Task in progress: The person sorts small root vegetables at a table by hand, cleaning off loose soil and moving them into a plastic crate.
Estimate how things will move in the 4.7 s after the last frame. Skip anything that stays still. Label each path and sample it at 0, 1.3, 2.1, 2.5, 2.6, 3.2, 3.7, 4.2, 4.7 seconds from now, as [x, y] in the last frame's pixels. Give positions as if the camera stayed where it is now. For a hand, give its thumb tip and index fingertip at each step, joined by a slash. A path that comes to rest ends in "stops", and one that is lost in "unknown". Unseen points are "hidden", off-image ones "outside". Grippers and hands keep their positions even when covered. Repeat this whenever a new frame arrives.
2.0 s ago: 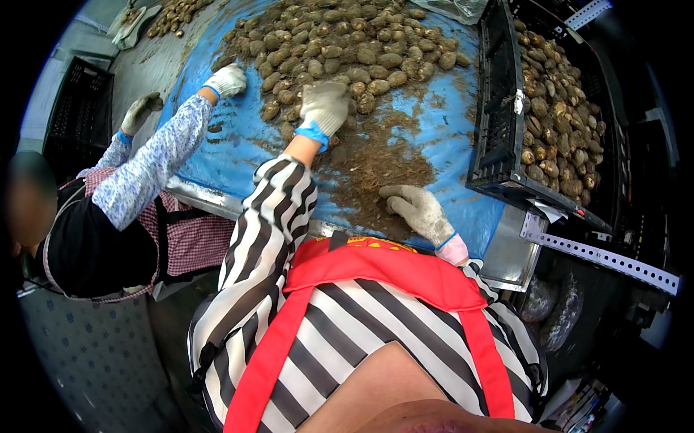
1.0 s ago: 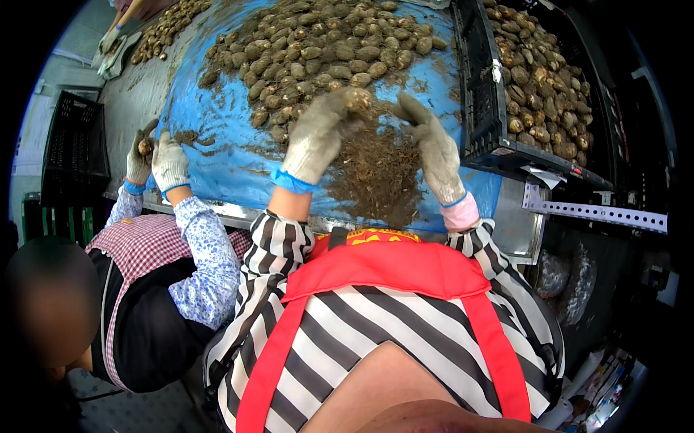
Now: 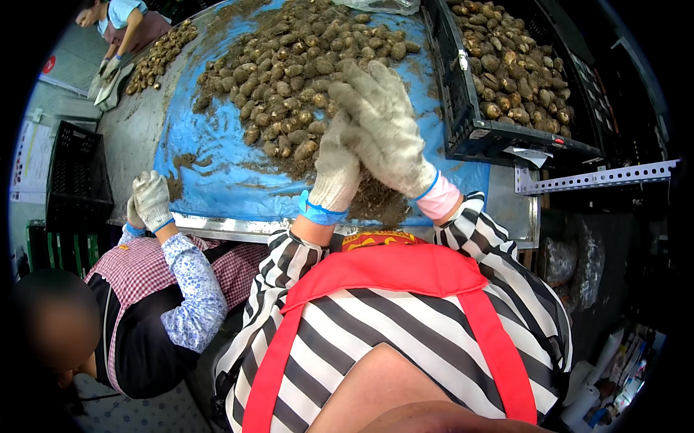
small taro root with pale tip: hidden [350, 113] [360, 116] [351, 134] [355, 139] [355, 141] [353, 141] [361, 144] [360, 140]
left hand: [364, 137]/[362, 102] [342, 130]/[344, 104] [355, 133]/[359, 119] [355, 139]/[360, 126] [360, 139]/[365, 123] [364, 153]/[345, 105] [356, 143]/[356, 106] [355, 142]/[364, 110] [357, 138]/[352, 108]
right hand: [355, 125]/[345, 88] [373, 128]/[371, 112] [376, 110]/[363, 97] [369, 122]/[364, 111] [380, 111]/[375, 103] [379, 112]/[370, 99] [392, 107]/[377, 96] [386, 108]/[372, 107] [380, 113]/[369, 114]

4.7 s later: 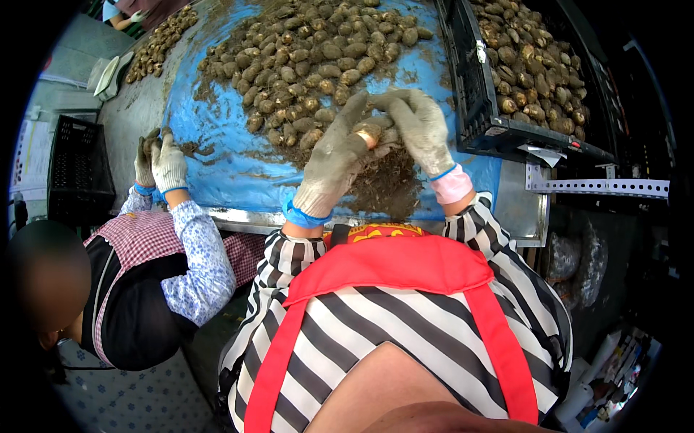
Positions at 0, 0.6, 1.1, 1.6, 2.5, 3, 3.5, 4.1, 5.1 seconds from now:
small taro root with pale tip: [368, 133] [362, 127] [359, 148] hidden hidden hidden hidden hidden hidden
oblong brown taro root: [324, 115] [324, 115] [324, 115] [324, 115] [361, 124] [365, 126] [367, 124] [365, 127] [363, 120]
left hand: [365, 132]/[360, 98] [331, 119]/[372, 113] [341, 136]/[360, 140] [239, 62]/[247, 56] [365, 131]/[355, 115] [368, 142]/[372, 120] [365, 130]/[357, 102] [368, 139]/[355, 96] [361, 137]/[365, 107]
right hand: [389, 103]/[377, 104] [392, 99]/[382, 98] [385, 126]/[375, 123] [395, 145]/[387, 143] [372, 114]/[360, 111] [384, 103]/[369, 100] [368, 136]/[367, 139] [374, 109]/[368, 109] [383, 124]/[375, 114]

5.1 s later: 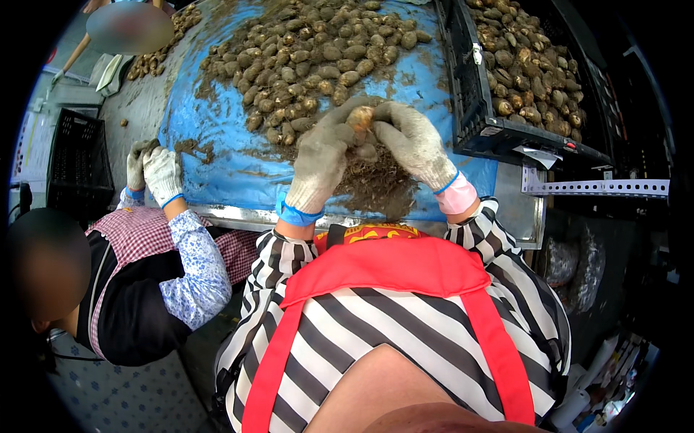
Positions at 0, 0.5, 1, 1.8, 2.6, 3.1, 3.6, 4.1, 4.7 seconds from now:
oblong brown taro root: [360, 119] [356, 120] [360, 118] [368, 130] hidden hidden hidden hidden hidden
plump muddy taro root: [340, 95] [340, 95] [340, 95] [340, 95] [340, 95] [353, 108] [369, 125] [368, 126] [367, 131]
left hand: [359, 135]/[363, 106] [353, 134]/[358, 103] [357, 131]/[347, 99] [366, 137]/[356, 111] [321, 86]/[316, 79] [345, 98]/[336, 89] [374, 142]/[355, 105] [367, 143]/[368, 109] [359, 145]/[379, 125]
right hand: [380, 123]/[372, 114] [387, 115]/[378, 102] [372, 122]/[370, 125] [380, 115]/[370, 119] [391, 152]/[391, 158] [390, 139]/[385, 137] [375, 109]/[367, 104] [403, 110]/[384, 113] [387, 123]/[380, 95]

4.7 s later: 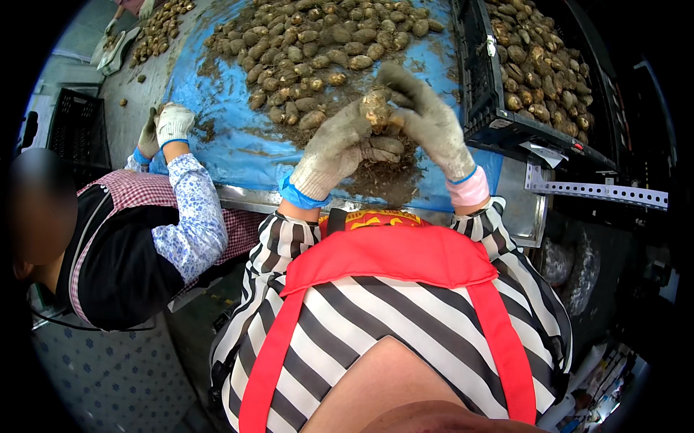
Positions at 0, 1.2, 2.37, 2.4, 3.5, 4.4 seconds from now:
plump muddy taro root: [375, 109] [380, 131] [369, 124] [369, 122] [364, 106] [366, 102]
left hand: [366, 123]/[387, 106] [384, 144]/[387, 110] [363, 125]/[364, 100] [363, 125]/[364, 100] [356, 114]/[351, 91] [359, 112]/[358, 88]
right hand: [395, 104]/[390, 76] [384, 133]/[391, 133] [377, 130]/[381, 139] [376, 128]/[379, 140] [353, 130]/[352, 103] [415, 72]/[399, 38]

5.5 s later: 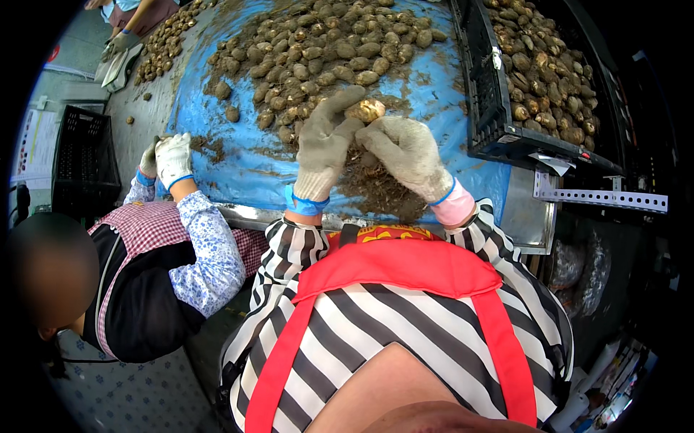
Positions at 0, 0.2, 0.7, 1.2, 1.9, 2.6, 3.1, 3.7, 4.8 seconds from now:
plump muddy taro root: [368, 110] [358, 114] [366, 129] [356, 114] hidden hidden hidden hidden hidden
round taro root with pale patches: [341, 96] [341, 96] [341, 96] [341, 96] [341, 96] [347, 93] [374, 119] [384, 143] [387, 156]
left hand: [356, 121]/[353, 93] [349, 123]/[352, 95] [346, 139]/[362, 108] [340, 131]/[359, 103] [204, 59]/[216, 47] [346, 103]/[341, 84] [385, 128]/[376, 106] [388, 146]/[380, 116] [394, 160]/[384, 130]
right hand: [369, 134]/[365, 137] [406, 106]/[393, 98] [391, 104]/[381, 101] [387, 107]/[380, 101] [402, 157]/[404, 157] [405, 153]/[400, 151] [385, 114]/[382, 107] [404, 135]/[397, 120] [400, 135]/[397, 125]

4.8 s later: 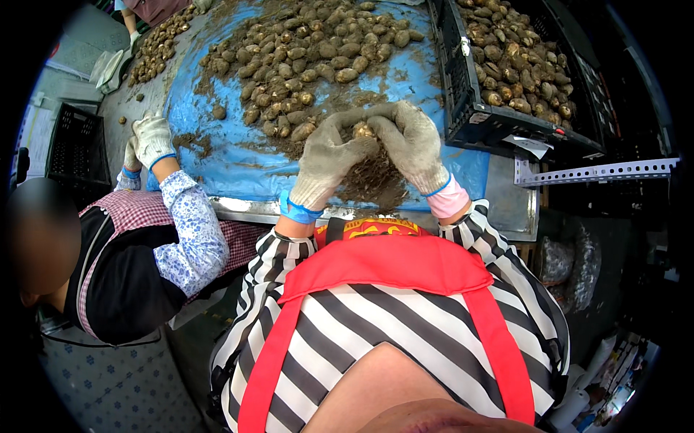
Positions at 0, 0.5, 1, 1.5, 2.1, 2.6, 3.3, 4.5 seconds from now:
left hand: [372, 143]/[363, 118] [369, 139]/[375, 115] [374, 152]/[354, 96] [373, 152]/[355, 97] [364, 151]/[365, 101] [358, 139]/[375, 107] [358, 140]/[380, 117] [348, 128]/[387, 136]
right hand: [377, 120]/[374, 111] [382, 134]/[369, 110] [379, 138]/[364, 121] [377, 121]/[375, 118] [404, 110]/[387, 105] [391, 112]/[376, 103] [391, 115]/[385, 93] [386, 119]/[375, 119]

